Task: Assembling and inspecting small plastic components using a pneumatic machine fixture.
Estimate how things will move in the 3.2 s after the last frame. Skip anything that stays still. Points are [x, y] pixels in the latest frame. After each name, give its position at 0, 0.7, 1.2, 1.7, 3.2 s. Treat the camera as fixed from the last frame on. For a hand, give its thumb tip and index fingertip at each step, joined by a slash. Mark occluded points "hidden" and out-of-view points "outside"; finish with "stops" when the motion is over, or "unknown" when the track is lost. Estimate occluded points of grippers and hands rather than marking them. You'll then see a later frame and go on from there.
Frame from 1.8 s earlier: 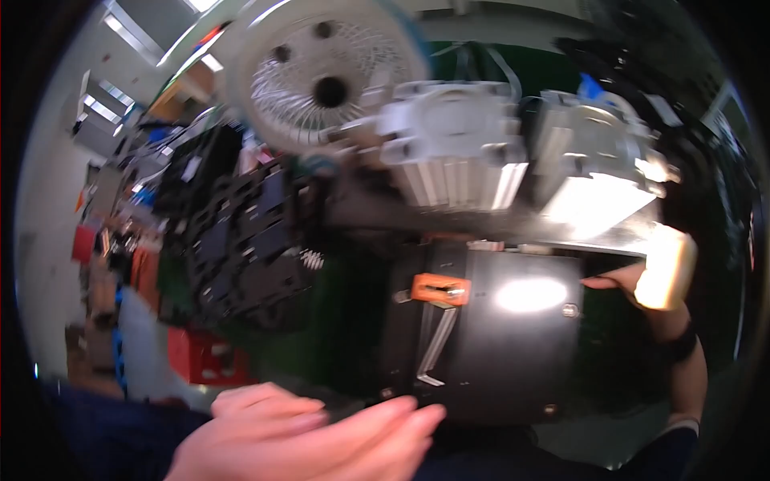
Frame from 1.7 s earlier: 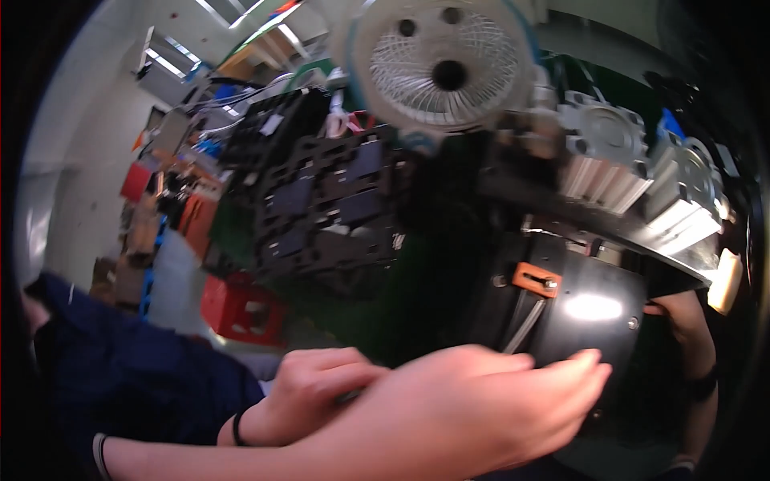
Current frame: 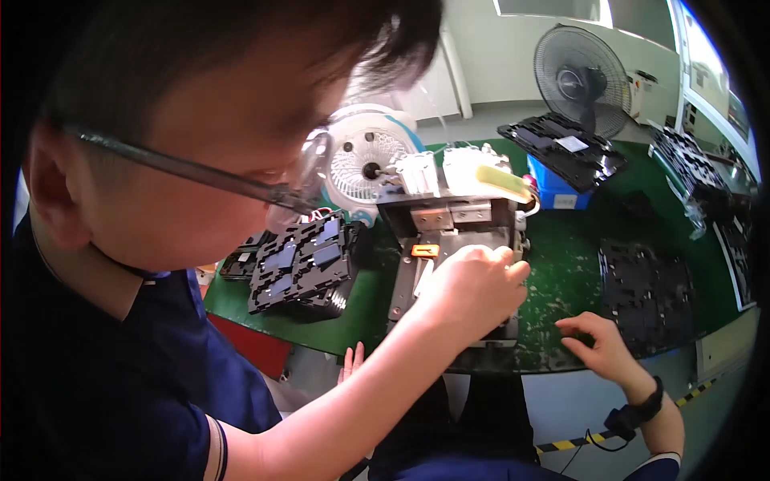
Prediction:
left hand: [496, 294]/[495, 293] [500, 287]/[500, 284] [411, 356]/[400, 321] [383, 401]/[364, 353] unknown
right hand: [567, 340]/[559, 322] [545, 359]/[546, 340] [545, 355]/[547, 338] [543, 361]/[545, 344] [539, 362]/[541, 346]

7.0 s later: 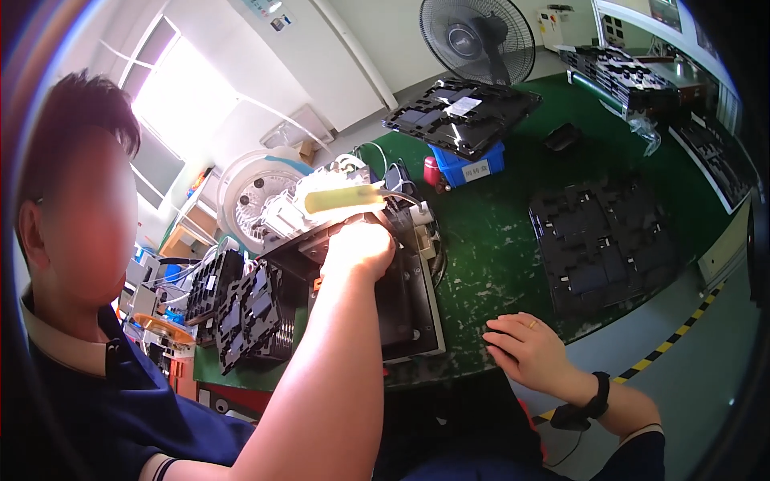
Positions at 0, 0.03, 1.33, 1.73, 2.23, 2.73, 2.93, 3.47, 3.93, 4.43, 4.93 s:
left hand: [370, 251]/[366, 252] [374, 247]/[369, 246] [371, 283]/[363, 290] [382, 442]/[360, 408] [367, 273]/[373, 290] [385, 267]/[398, 269] [382, 266]/[392, 270] [380, 274]/[395, 279] [385, 280]/[397, 286] [388, 275]/[394, 282] [386, 323]/[391, 338]
right hand: [489, 355]/[486, 342] [493, 351]/[489, 340] [505, 334]/[520, 335] [541, 304]/[533, 308] [596, 288]/[567, 279] [467, 218]/[459, 227] [443, 232]/[442, 239] [440, 254]/[443, 257] [444, 257]/[450, 256] [447, 254]/[453, 256] [454, 256]/[461, 255]

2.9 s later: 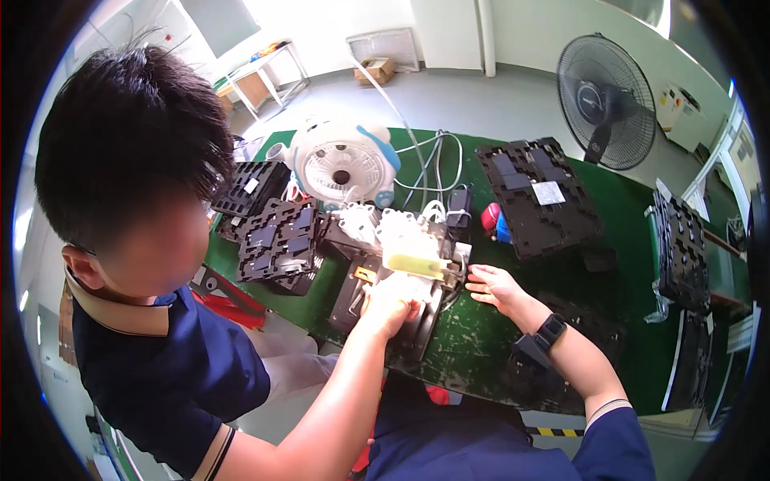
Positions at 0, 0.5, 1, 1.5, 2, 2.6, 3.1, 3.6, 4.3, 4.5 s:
left hand: [418, 286]/[422, 288] [413, 289]/[420, 294] [414, 294]/[418, 299] [419, 298]/[419, 298] [400, 332]/[398, 341] [392, 377]/[394, 368] [373, 439]/[369, 432] [410, 336]/[405, 332] [374, 440]/[370, 431] [373, 436]/[370, 428]
right hand: [472, 269]/[468, 268] [460, 280]/[461, 279] [461, 285]/[466, 281] [465, 285]/[468, 284] [468, 290]/[473, 288] [450, 309]/[456, 311] [415, 310]/[391, 295] [424, 315]/[392, 299] [428, 315]/[426, 312] [434, 323]/[429, 318]

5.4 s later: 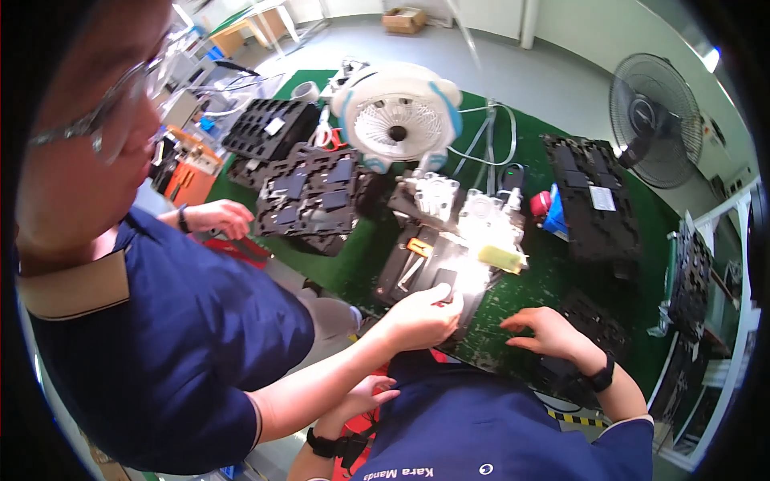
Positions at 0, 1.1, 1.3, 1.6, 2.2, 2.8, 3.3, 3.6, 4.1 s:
small dark rectangular plastic component: [444, 284] [454, 258] [458, 287] [424, 295] [413, 304] [404, 311] [374, 285] [375, 270] [366, 251]
left hand: [399, 394]/[392, 384] [360, 331]/[361, 327] [371, 316]/[373, 307] [407, 307]/[404, 280] [371, 278]/[375, 283] [396, 308]/[394, 311] [363, 285]/[366, 287] [310, 193]/[299, 187] [308, 194]/[300, 196]
right hand: [510, 343]/[506, 326] [463, 302]/[446, 283] [454, 306]/[446, 289] [431, 306]/[425, 295] [421, 319]/[419, 308] [401, 292]/[400, 291] [378, 289]/[378, 287] [379, 267]/[382, 272] [366, 250]/[372, 256]

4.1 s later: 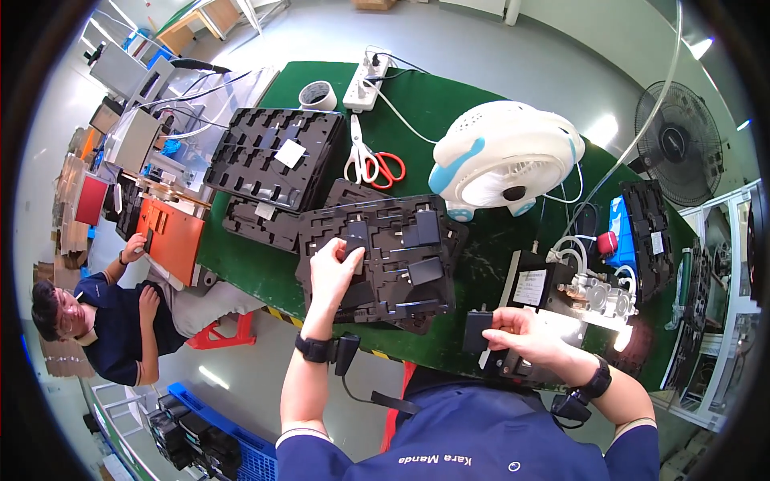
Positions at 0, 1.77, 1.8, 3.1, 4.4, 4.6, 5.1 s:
small dark rectangular plastic component: [478, 332] [432, 282] [431, 282] hidden [425, 277] stops
small dark rectangular plastic component: [340, 256] [323, 261] stops
left hand: [360, 251]/[345, 252] [394, 317]/[397, 295] [396, 321]/[398, 298] [402, 264]/[398, 235] [396, 338]/[397, 309] [402, 339]/[400, 307] [317, 276]/[306, 258]
right hand: [484, 335]/[484, 335] [441, 291]/[448, 284] [441, 292]/[447, 284] [423, 284]/[429, 244] [433, 330]/[429, 293] [439, 329]/[436, 296] [433, 292]/[429, 272]

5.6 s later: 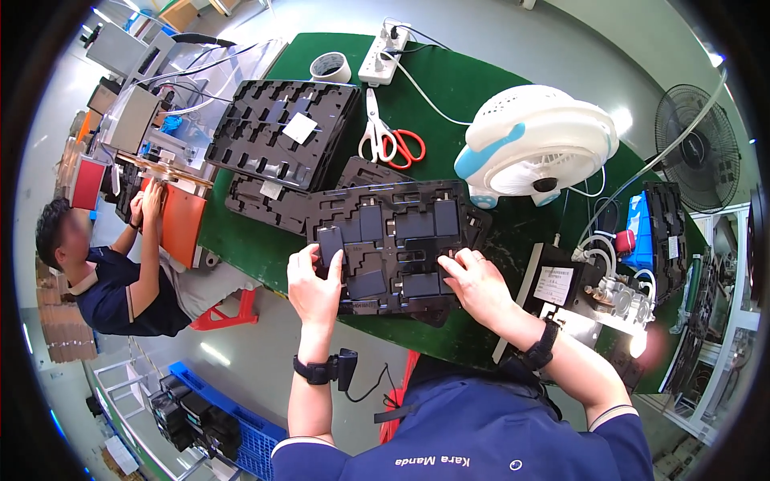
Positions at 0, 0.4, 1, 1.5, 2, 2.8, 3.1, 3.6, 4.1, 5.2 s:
small dark rectangular plastic component: [330, 245] [326, 244] [396, 301] [411, 303] [409, 313] [406, 312] [407, 311] [411, 310] stops
left hand: [339, 256]/[317, 249] [334, 248]/[311, 253] [403, 313]/[401, 313] [414, 315]/[408, 316] [409, 320]/[408, 318] [406, 318]/[405, 315] [409, 317]/[407, 314] [410, 317]/[407, 312] [413, 317]/[412, 313] [414, 316]/[415, 309]
right hand: [449, 282]/[444, 262] [437, 290]/[423, 266] [411, 289]/[409, 288] [448, 260]/[445, 269] [419, 305]/[417, 306] [430, 293]/[423, 297] [429, 299]/[422, 296] [433, 296]/[427, 298] [432, 304]/[426, 296] [436, 303]/[428, 292]

